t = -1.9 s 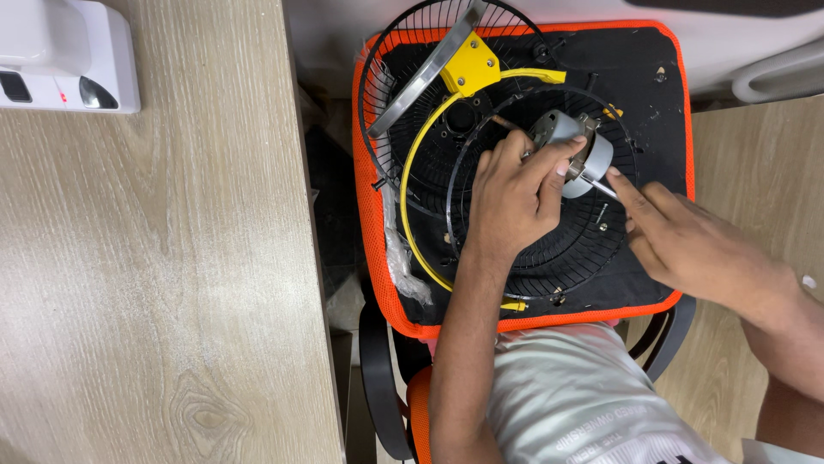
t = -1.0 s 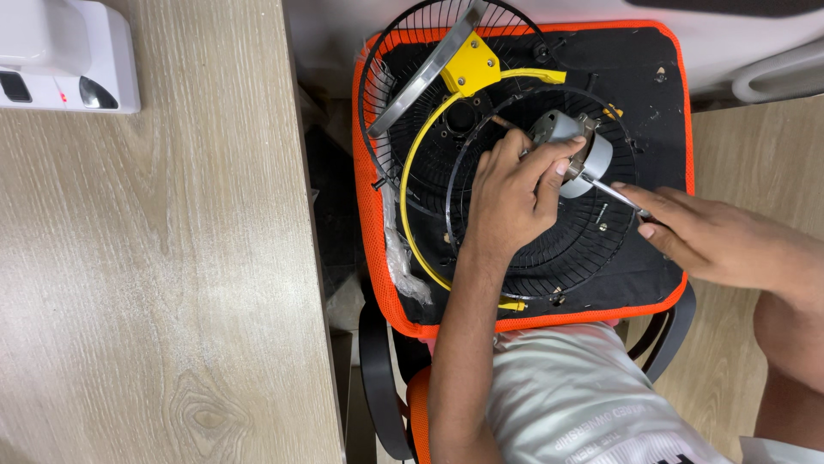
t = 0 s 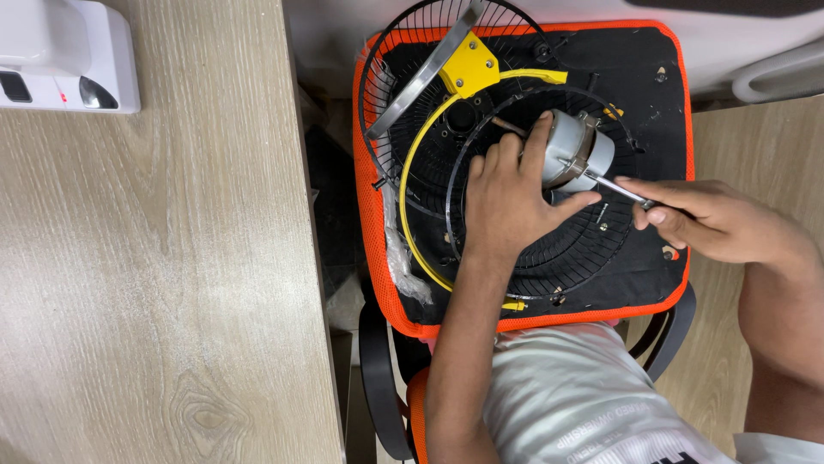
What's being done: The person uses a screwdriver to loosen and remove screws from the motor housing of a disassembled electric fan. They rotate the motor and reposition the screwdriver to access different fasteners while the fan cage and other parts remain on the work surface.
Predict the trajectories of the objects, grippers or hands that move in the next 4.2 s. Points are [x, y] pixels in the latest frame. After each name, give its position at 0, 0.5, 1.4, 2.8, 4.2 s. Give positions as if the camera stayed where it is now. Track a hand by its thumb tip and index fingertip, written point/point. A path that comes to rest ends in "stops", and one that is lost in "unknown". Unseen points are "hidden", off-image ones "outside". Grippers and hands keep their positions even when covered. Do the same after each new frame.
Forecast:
dark-handled screwdriver: [645, 202] [638, 198] [632, 222] [601, 208] [607, 203]
left hand: [599, 208]/[542, 120] [583, 182]/[536, 133] [599, 196]/[568, 134] [595, 202]/[594, 179] [556, 173]/[550, 161]
right hand: [652, 219]/[619, 180] [643, 223]/[619, 186] [638, 229]/[624, 214] [590, 216]/[586, 199] [611, 210]/[580, 204]

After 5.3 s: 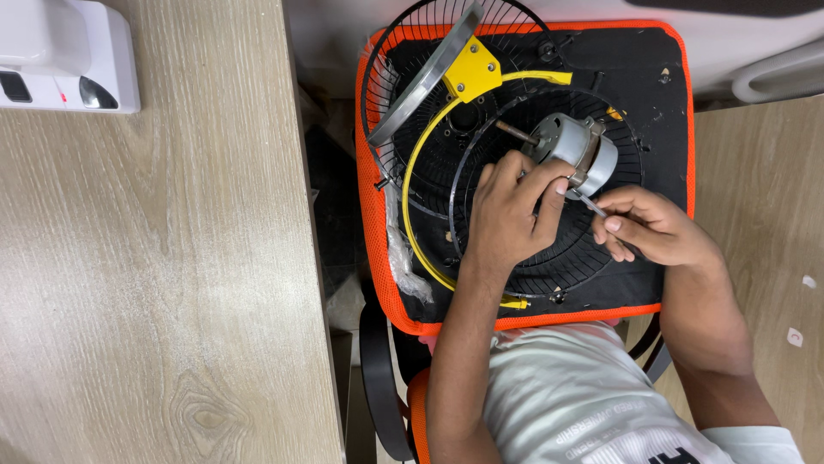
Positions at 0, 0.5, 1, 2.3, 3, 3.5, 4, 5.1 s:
dark-handled screwdriver: [609, 222] [618, 213] [620, 211] [630, 198] [625, 200] [624, 199] stops
left hand: [565, 183]/[568, 166] [564, 174]/[567, 162] [570, 177]/[566, 160] [517, 195]/[522, 153] [526, 191]/[533, 159] [517, 192]/[523, 151] [518, 203]/[525, 151] [584, 182]/[586, 134]
right hand: [614, 223]/[596, 207] [625, 215]/[607, 200] [627, 210]/[607, 198] [630, 198]/[612, 186] [627, 203]/[608, 191] [627, 202]/[608, 190] [626, 203]/[607, 191] [622, 204]/[601, 195]

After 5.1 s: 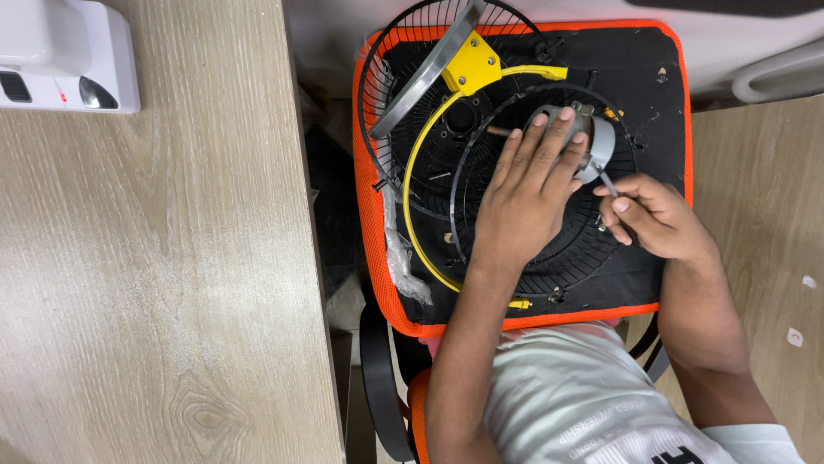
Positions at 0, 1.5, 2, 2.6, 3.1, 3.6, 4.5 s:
dark-handled screwdriver: [617, 198] [604, 210] [605, 213] [618, 204] stops
left hand: [582, 182]/[584, 134] [564, 187]/[554, 181] [563, 187]/[554, 186] [564, 185]/[552, 189] [565, 187]/[552, 190] [564, 187]/[555, 187] [581, 193]/[560, 179]
right hand: [620, 204]/[600, 195] [602, 215]/[586, 207] [605, 213]/[584, 211] [619, 209]/[604, 203] [620, 209]/[606, 204] [614, 211]/[612, 196] [609, 208]/[600, 204]

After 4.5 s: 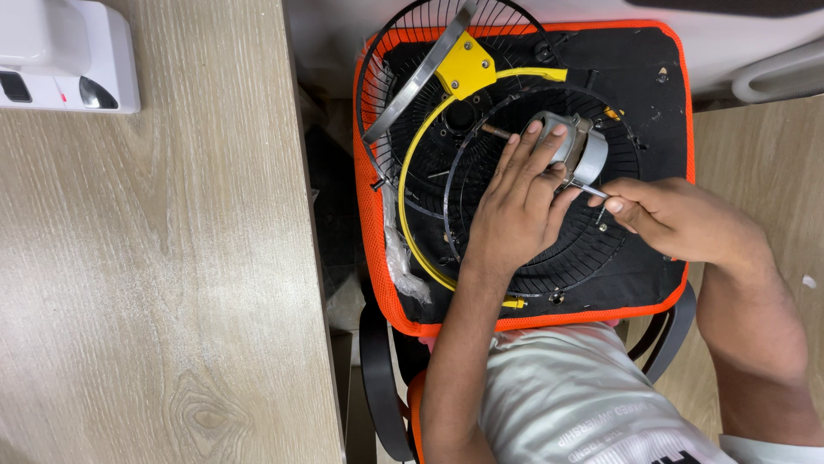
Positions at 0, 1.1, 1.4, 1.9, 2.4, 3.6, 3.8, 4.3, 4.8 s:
dark-handled screwdriver: [613, 200] [621, 203] [636, 210] [641, 203] [639, 200] [634, 179] [635, 177] [639, 174] [641, 188]
left hand: [580, 193]/[560, 178] [566, 191]/[586, 174] [570, 192]/[584, 180] [580, 191]/[574, 152] [582, 200]/[574, 164] [541, 168]/[557, 156] [539, 167]/[556, 157] [551, 167]/[564, 159] [549, 173]/[560, 161]
right hand: [609, 208]/[599, 203] [608, 211]/[608, 190] [619, 226]/[607, 194] [662, 211]/[623, 194] [653, 220]/[618, 190] [639, 206]/[633, 175] [628, 198]/[630, 173] [630, 181]/[632, 169] [634, 207]/[621, 178]

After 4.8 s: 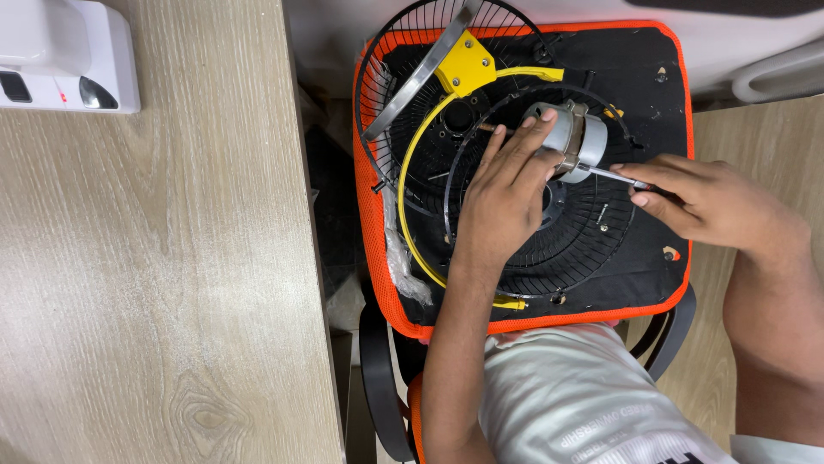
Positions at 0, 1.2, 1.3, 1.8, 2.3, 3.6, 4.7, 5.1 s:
dark-handled screwdriver: [640, 186] [654, 154] [627, 150] [613, 158] [608, 163] stops
left hand: [548, 170]/[558, 158] [560, 175]/[567, 157] [564, 178]/[573, 161] [563, 172]/[566, 154] [549, 172]/[556, 164] [557, 182]/[562, 167] [555, 185]/[559, 168] [562, 178]/[542, 183]
right hand: [633, 204]/[620, 175] [614, 179]/[625, 154] [593, 174]/[607, 140] [585, 166]/[597, 126] [578, 180]/[598, 131] [589, 168]/[600, 130] [590, 171]/[599, 132] [588, 173]/[596, 137]

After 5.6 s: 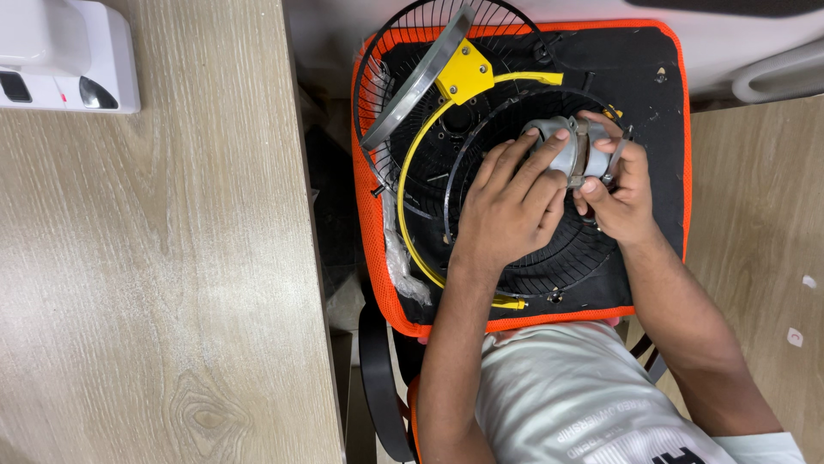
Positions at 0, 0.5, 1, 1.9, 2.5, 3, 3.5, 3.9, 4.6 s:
silver fan motor: [570, 151] [571, 152] [571, 151] [568, 151] [565, 153] [569, 151] [570, 157] [564, 166] [560, 168]
dark-handled screwdriver: [608, 177] [607, 178] [607, 177] [605, 176] [604, 181] [606, 176] [610, 176] [613, 171] [619, 219]
left hand: [561, 186]/[552, 182] [551, 187]/[553, 175] [559, 187]/[558, 177] [557, 184]/[558, 171] [556, 192]/[553, 173] [552, 186]/[559, 174] [571, 200]/[565, 170] [587, 203]/[561, 162] [581, 210]/[547, 181]
right hand: [585, 180]/[600, 144] [585, 184]/[602, 145] [586, 180]/[601, 143] [585, 180]/[598, 141] [582, 186]/[597, 145] [584, 181]/[601, 141] [592, 186]/[603, 146] [604, 177]/[604, 160] [622, 207]/[612, 174]

